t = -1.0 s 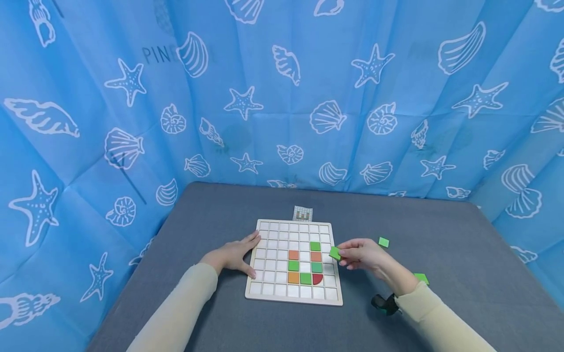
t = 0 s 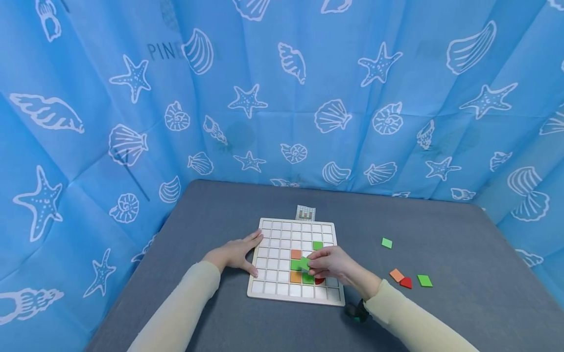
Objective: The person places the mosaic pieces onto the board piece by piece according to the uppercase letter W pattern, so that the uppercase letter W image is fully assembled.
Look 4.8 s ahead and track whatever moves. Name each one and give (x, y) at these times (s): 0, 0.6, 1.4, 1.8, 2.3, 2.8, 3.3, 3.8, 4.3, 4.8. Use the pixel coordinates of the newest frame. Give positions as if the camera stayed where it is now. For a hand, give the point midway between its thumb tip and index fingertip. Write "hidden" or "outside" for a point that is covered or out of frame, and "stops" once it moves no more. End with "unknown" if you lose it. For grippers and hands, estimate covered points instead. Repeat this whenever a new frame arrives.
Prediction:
green square tile: (304, 264) (290, 273) (283, 275) stops
right hand: (312, 261) (297, 270) (290, 272) (292, 272) (313, 263) (347, 252) (390, 255) (415, 278) (414, 282) (415, 274)

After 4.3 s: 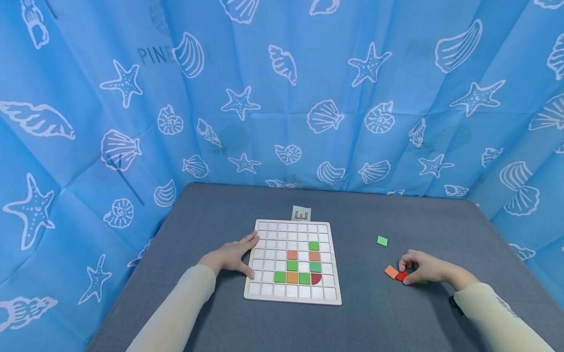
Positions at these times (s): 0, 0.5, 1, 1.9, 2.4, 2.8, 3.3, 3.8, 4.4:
red quarter-circle tile: (401, 277) (402, 269) (389, 248) (354, 256) (339, 259) (326, 262) (309, 263) (291, 268) (276, 272)
right hand: (409, 279) (410, 271) (394, 248) (360, 251) (344, 256) (332, 259) (315, 263) (299, 269) (282, 271)

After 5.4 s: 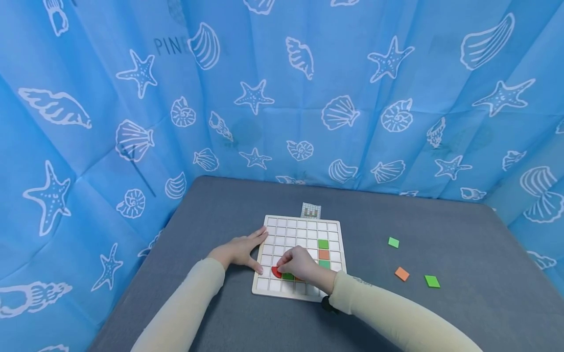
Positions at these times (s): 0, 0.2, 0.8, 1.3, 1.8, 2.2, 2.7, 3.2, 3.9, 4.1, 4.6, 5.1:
light green square tile: (394, 242) (394, 242) (394, 242) (394, 242) (394, 242) (394, 242) (394, 242) (394, 241) (398, 240) (398, 240) (392, 236) (374, 239)
right hand: (282, 270) (283, 268) (308, 260) (336, 252) (361, 243) (379, 239) (396, 232) (400, 242) (404, 244) (405, 244) (398, 238) (379, 242)

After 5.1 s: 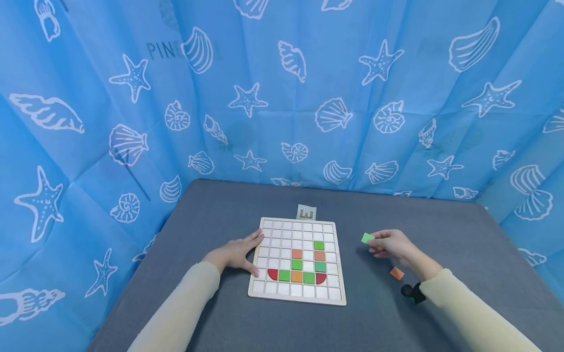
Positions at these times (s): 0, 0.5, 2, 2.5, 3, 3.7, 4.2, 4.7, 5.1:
light green square tile: (368, 239) (344, 244) (298, 257) (291, 257) (282, 260) (276, 261) stops
right hand: (373, 242) (348, 245) (307, 256) (297, 256) (289, 257) (282, 258) stops

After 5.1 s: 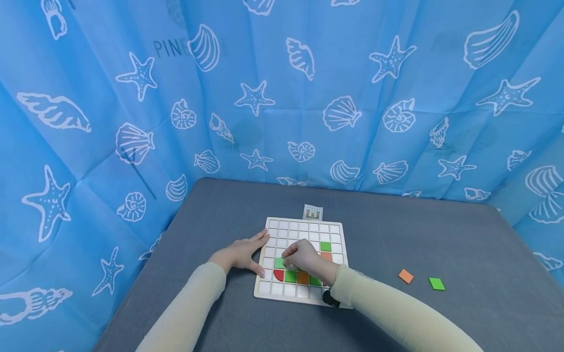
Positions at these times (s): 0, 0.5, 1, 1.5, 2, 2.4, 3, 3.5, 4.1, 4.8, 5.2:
orange square tile: (406, 276) (406, 276) (406, 276) (406, 276) (406, 276) (406, 276) (406, 277) (406, 273) (393, 264) (370, 253) (361, 249)
right hand: (288, 261) (307, 254) (347, 251) (379, 249) (403, 263) (411, 271) (410, 275) (413, 275) (401, 265) (378, 254) (367, 250)

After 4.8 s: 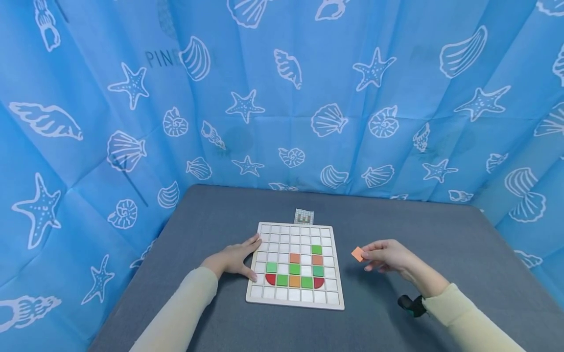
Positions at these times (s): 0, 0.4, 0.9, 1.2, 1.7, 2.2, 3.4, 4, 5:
orange square tile: (359, 254) (349, 250) (332, 247) (323, 247) (312, 247) (297, 251) (273, 256) stops
right hand: (366, 255) (355, 251) (338, 246) (329, 246) (317, 246) (305, 248) (279, 252) (281, 252) (366, 248)

